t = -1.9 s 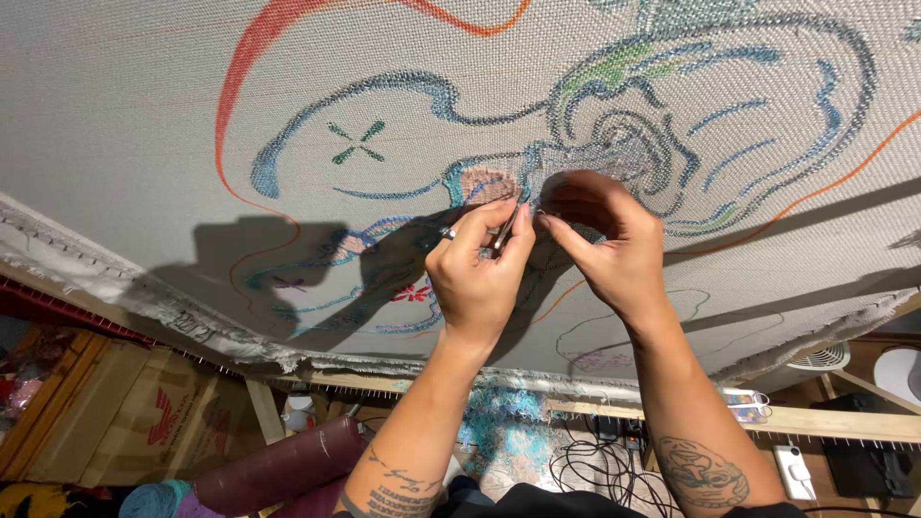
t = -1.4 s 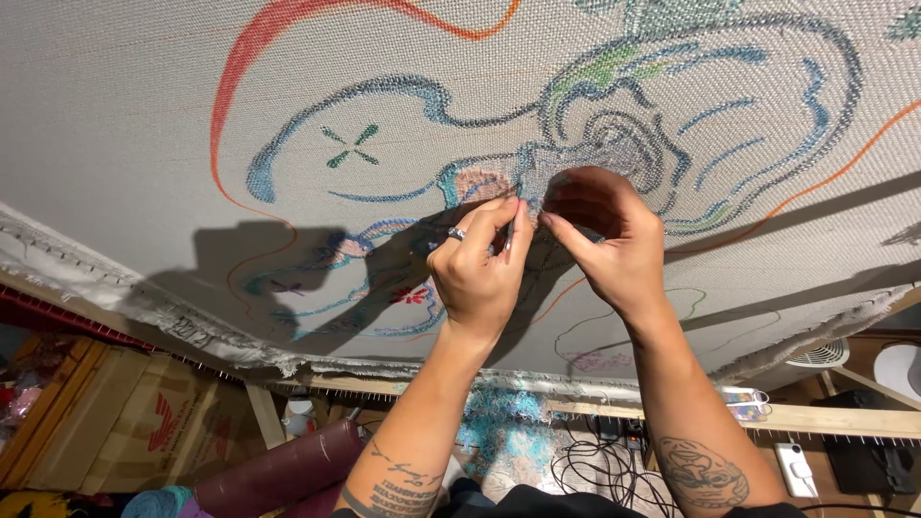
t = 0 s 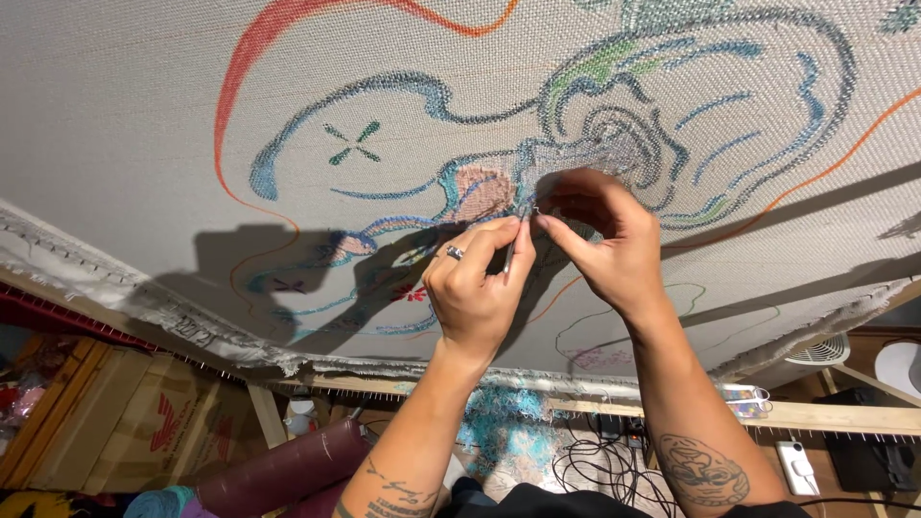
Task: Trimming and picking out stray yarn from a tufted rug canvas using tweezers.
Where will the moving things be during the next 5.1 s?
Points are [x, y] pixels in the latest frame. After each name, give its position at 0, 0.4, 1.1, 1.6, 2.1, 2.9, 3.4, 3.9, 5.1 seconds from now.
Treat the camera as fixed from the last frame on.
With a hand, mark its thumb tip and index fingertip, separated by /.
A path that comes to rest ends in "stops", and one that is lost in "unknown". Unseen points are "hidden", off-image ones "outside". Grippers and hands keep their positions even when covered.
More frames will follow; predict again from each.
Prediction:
metal tweezers: [511, 249] [514, 238] [477, 247] [514, 230] [534, 244] [518, 232] [523, 246] [517, 231] [529, 254]
left hand: [520, 227]/[518, 236] [536, 230]/[531, 222] [496, 233]/[488, 221] [520, 215]/[517, 208] [543, 229]/[540, 231] [527, 209]/[521, 208] [532, 225]/[523, 229] [526, 211]/[519, 211] [543, 231]/[537, 235]
right hand: [540, 220]/[561, 178] [541, 222]/[536, 214] [509, 250]/[511, 242] [519, 254]/[522, 236] [531, 240]/[546, 208] [530, 232]/[555, 204] [531, 235]/[553, 206] [532, 233]/[556, 204] [538, 231]/[557, 200]

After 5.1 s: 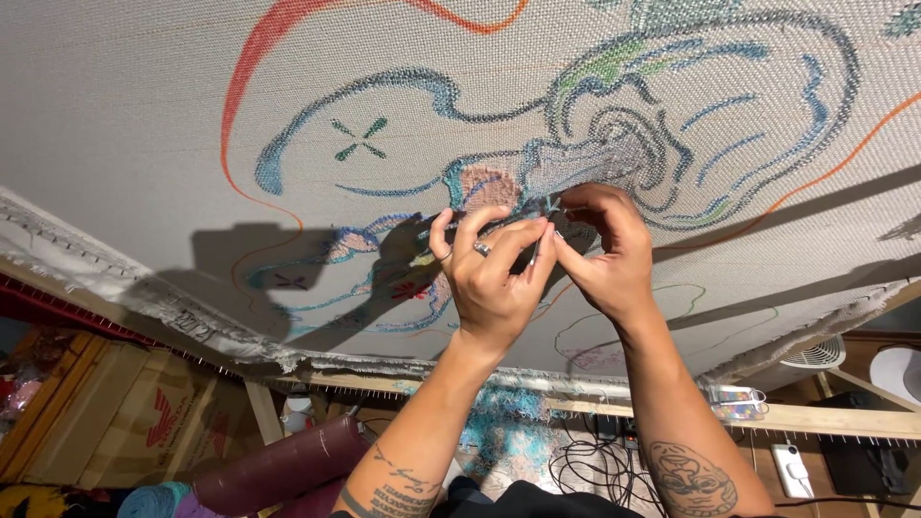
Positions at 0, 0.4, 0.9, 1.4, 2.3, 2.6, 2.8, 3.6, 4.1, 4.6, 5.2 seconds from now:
metal tweezers: [538, 249] [529, 228] [526, 236] [527, 242] [534, 245] [526, 238] stops
left hand: [553, 227]/[547, 230] [539, 208]/[532, 211] [537, 215]/[528, 220] [543, 217]/[536, 227] [547, 223]/[541, 228] [536, 214]/[529, 220] [535, 208]/[530, 217] [538, 214]/[531, 221] [538, 206]/[533, 216] [538, 218]/[531, 225] [539, 210]/[536, 221]

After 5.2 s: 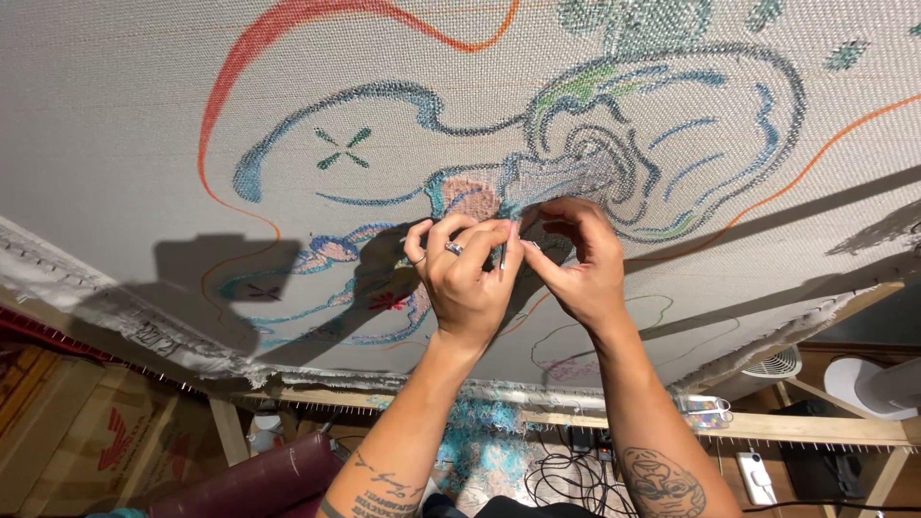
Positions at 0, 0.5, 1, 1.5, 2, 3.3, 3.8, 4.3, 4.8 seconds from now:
metal tweezers: [505, 248] [504, 248] [514, 260] [503, 244] [513, 266] [363, 333] [399, 327] stops
left hand: [513, 224]/[511, 235] [512, 228]/[508, 233] [524, 239]/[520, 248] [512, 221]/[508, 230] [528, 244]/[522, 253] [369, 329]/[376, 323] [411, 326]/[411, 316] stops
right hand: [521, 243]/[547, 208] [521, 244]/[545, 209] [524, 245]/[543, 212] [518, 247]/[544, 213] [522, 246]/[541, 214] [487, 341]/[486, 334] [487, 329]/[504, 340] [460, 313]/[474, 329] [469, 336]/[484, 351]

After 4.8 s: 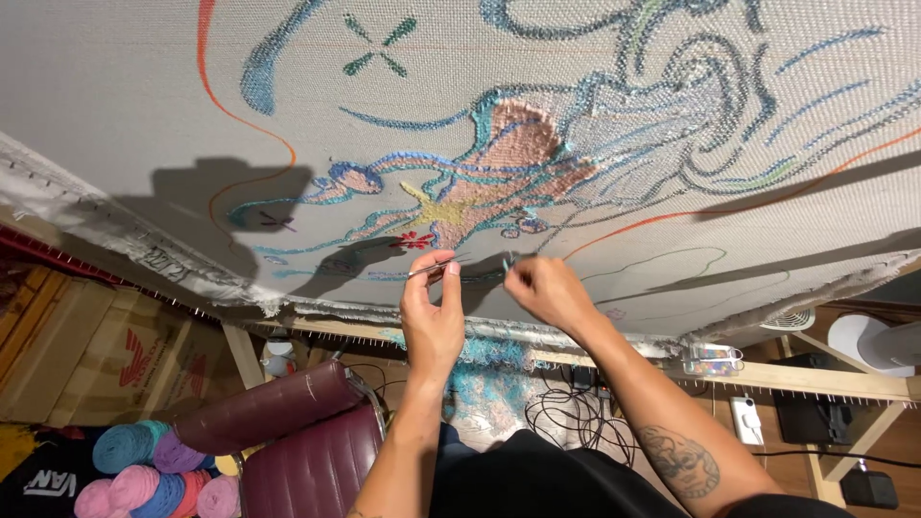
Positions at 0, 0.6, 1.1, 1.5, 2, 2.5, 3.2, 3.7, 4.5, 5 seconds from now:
metal tweezers: [437, 266] [450, 255] [479, 217] [489, 195] [538, 178] [551, 169] [567, 160] [564, 181] [578, 169] [582, 186]
left hand: [453, 267]/[454, 256] [462, 258]/[465, 245] [490, 222]/[497, 209] [508, 197]/[513, 180] [562, 159]/[557, 141] [572, 144]/[573, 130] [578, 146]/[578, 134] [577, 157]/[580, 149] [583, 149]/[587, 138] [587, 164]/[588, 152]
right hand: [505, 276]/[519, 294] [513, 236]/[530, 252] [595, 177]/[583, 175] [596, 159]/[585, 140] [573, 139]/[583, 69] [569, 143]/[579, 72] [574, 141]/[586, 72] stops

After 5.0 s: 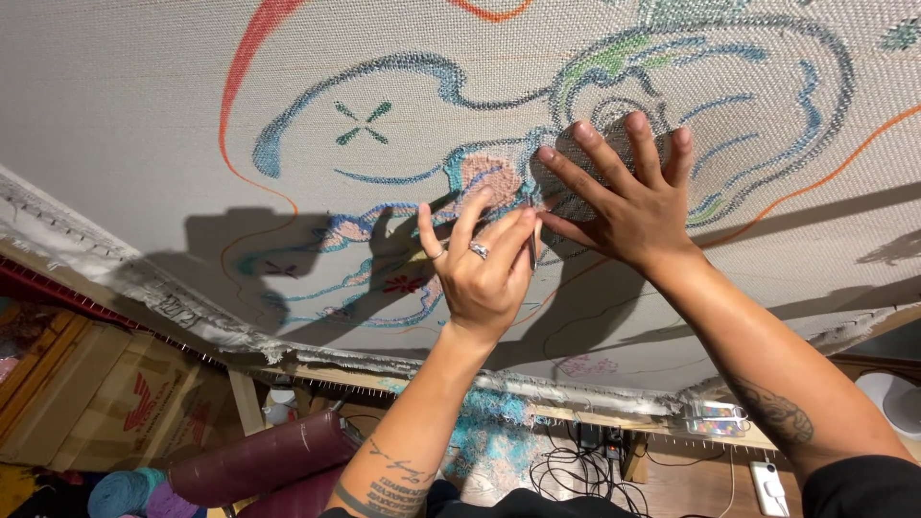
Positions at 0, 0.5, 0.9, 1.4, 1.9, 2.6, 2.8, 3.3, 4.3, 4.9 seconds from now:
metal tweezers: [534, 240] [532, 231] [539, 245] [536, 232] [512, 256] [529, 239] [530, 231] [542, 262] [530, 234] [538, 249]
left hand: [537, 222]/[536, 213] [531, 210]/[534, 206] [545, 226]/[546, 222] [538, 213]/[542, 208] [520, 233]/[518, 228] [531, 220]/[532, 214] [531, 214]/[534, 208] [548, 247]/[551, 244] [532, 215]/[532, 210] [547, 230]/[547, 229]
right hand: [540, 206]/[540, 149] [541, 203]/[540, 151] [542, 205]/[541, 150] [543, 202]/[542, 150] [536, 188]/[536, 178] [545, 260]/[548, 208] [549, 237]/[550, 206] [552, 213]/[550, 188] [550, 229]/[552, 213] [552, 214]/[550, 194]

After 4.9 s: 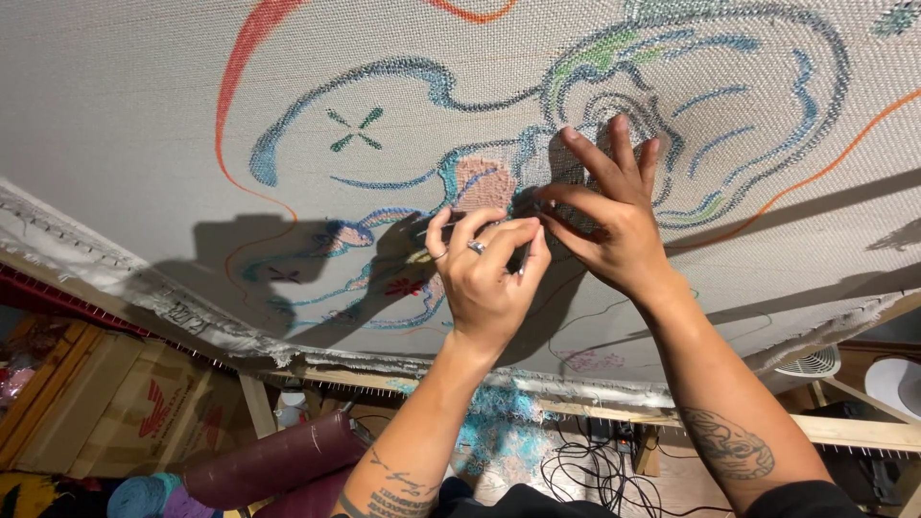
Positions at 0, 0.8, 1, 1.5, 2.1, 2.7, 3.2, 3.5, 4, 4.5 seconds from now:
metal tweezers: [527, 252] [506, 228] [505, 240] [507, 233] [516, 257] [511, 235] [510, 254] [472, 257] [456, 261] [451, 262]
left hand: [535, 232]/[534, 232] [516, 211]/[515, 208] [517, 220]/[515, 221] [518, 219]/[513, 213] [531, 238]/[527, 239] [519, 215]/[518, 216] [528, 232]/[525, 229] [490, 243]/[486, 230] [471, 246]/[471, 227] [468, 253]/[467, 235]
right hand: [543, 215]/[539, 195] [537, 215]/[535, 199] [536, 205]/[533, 186] [533, 231]/[535, 207] [541, 216]/[541, 187] [539, 217]/[542, 180] [530, 209]/[535, 185] [515, 191]/[522, 186] [519, 200]/[526, 199] [517, 201]/[530, 196]

